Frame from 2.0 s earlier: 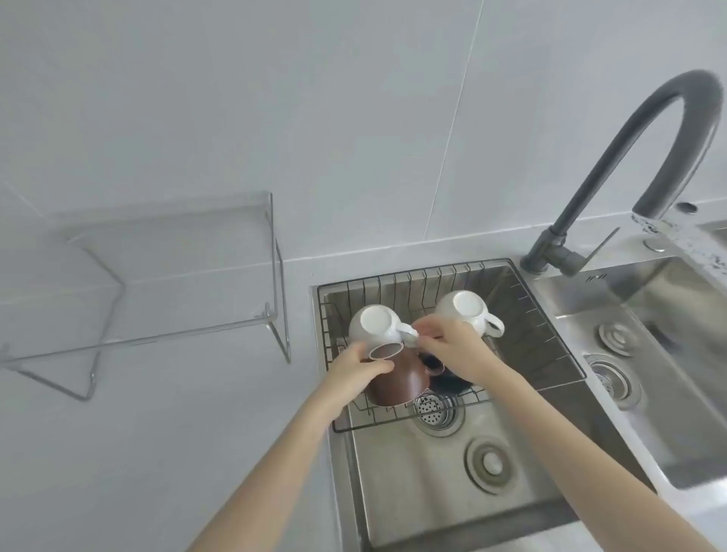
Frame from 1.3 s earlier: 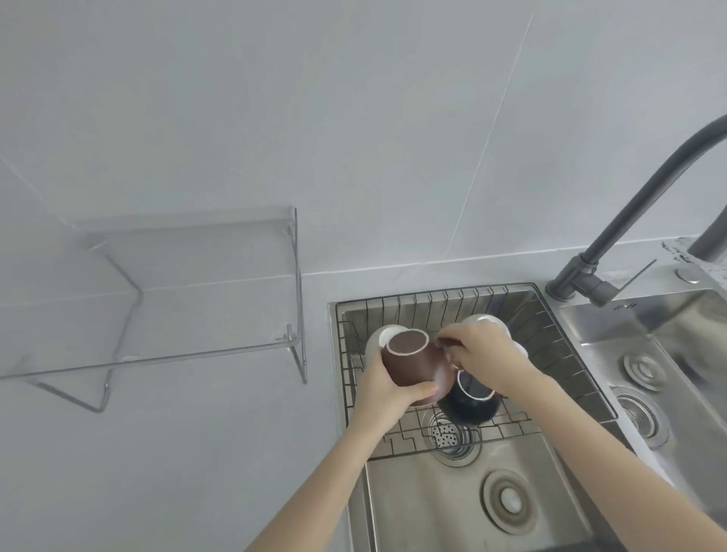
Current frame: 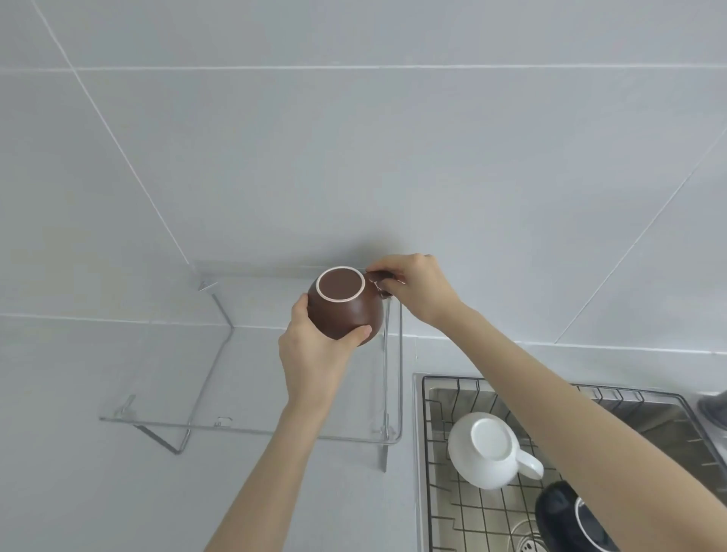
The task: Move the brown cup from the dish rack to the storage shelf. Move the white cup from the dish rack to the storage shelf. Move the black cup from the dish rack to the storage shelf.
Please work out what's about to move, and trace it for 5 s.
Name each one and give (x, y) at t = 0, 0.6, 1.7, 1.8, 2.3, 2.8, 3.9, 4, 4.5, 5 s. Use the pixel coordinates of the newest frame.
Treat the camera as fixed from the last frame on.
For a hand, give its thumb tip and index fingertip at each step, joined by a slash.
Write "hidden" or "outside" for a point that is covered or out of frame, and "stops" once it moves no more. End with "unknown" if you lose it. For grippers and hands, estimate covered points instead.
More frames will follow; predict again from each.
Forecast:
white cup: (485, 451) (485, 451) (518, 406) (508, 382) (339, 370) (335, 381) stops
black cup: (570, 519) (570, 519) (570, 519) (570, 519) (570, 519) (570, 519) (592, 533) (594, 534) (571, 450) (268, 294)
left hand: (370, 328)/(315, 290) (507, 410)/(504, 368) (541, 438)/(486, 355) (533, 425)/(474, 331) (361, 408)/(340, 319) (351, 416)/(326, 336) outside/(595, 507) outside/(596, 507) (609, 517)/(557, 410) (275, 346)/(223, 275)
right hand: (391, 281)/(370, 276) (515, 368)/(496, 352) (554, 421)/(557, 409) (550, 409)/(555, 393) (362, 387)/(373, 380) (354, 402)/(365, 396) outside/(638, 520) outside/(627, 526) (641, 446)/(605, 426) (321, 248)/(288, 245)

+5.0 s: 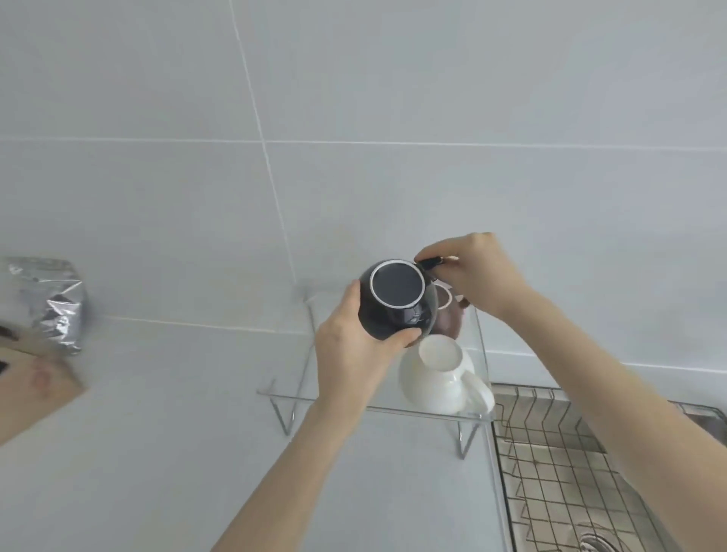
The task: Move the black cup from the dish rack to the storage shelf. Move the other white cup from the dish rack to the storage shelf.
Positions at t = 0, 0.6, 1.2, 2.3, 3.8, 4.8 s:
black cup: (398, 300) (315, 309) (320, 305) hidden (318, 303) (318, 303)
white cup: (635, 459) (635, 459) (635, 459) (638, 461) (400, 330) (308, 357)
left hand: (422, 333)/(378, 284) (321, 329)/(306, 287) (322, 322)/(308, 292) (677, 492)/(639, 430) (429, 365)/(404, 310) (308, 377)/(292, 342)
right hand: (443, 268)/(418, 265) (353, 291)/(338, 290) (351, 290)/(341, 276) (705, 484)/(701, 459) (435, 349)/(434, 340) (316, 367)/(320, 356)

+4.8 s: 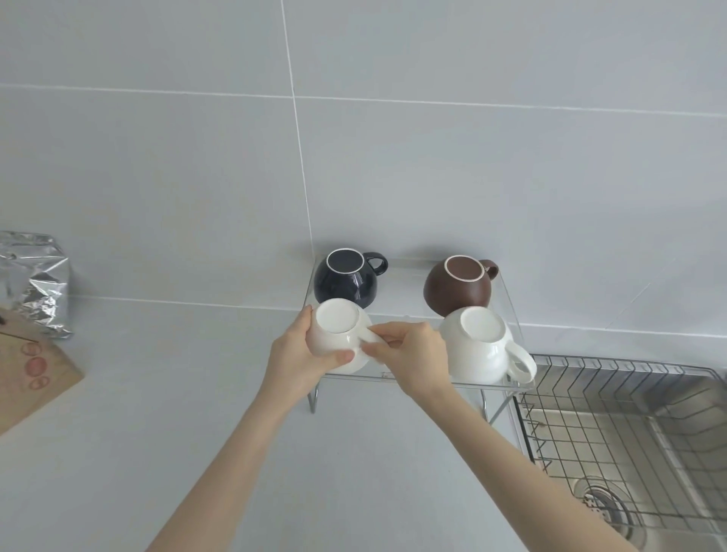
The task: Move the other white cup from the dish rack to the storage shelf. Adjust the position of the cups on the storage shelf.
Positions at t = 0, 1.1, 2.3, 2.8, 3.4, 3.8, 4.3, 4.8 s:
white cup: (477, 344) (477, 344) (474, 342) (464, 343) (456, 351) stops
left hand: (354, 354)/(333, 317) (303, 314)/(325, 322) (455, 311)/(465, 327) (447, 329)/(446, 322) (430, 281)/(432, 283) (435, 272)/(440, 282) (423, 261)/(437, 272) (371, 237)/(385, 249)
right hand: (362, 343)/(363, 332) (417, 330)/(390, 322) (564, 374)/(538, 355) (563, 353)/(529, 337) (558, 289)/(527, 282) (528, 255)/(496, 256) (537, 282)/(504, 276) (503, 236)/(470, 234)

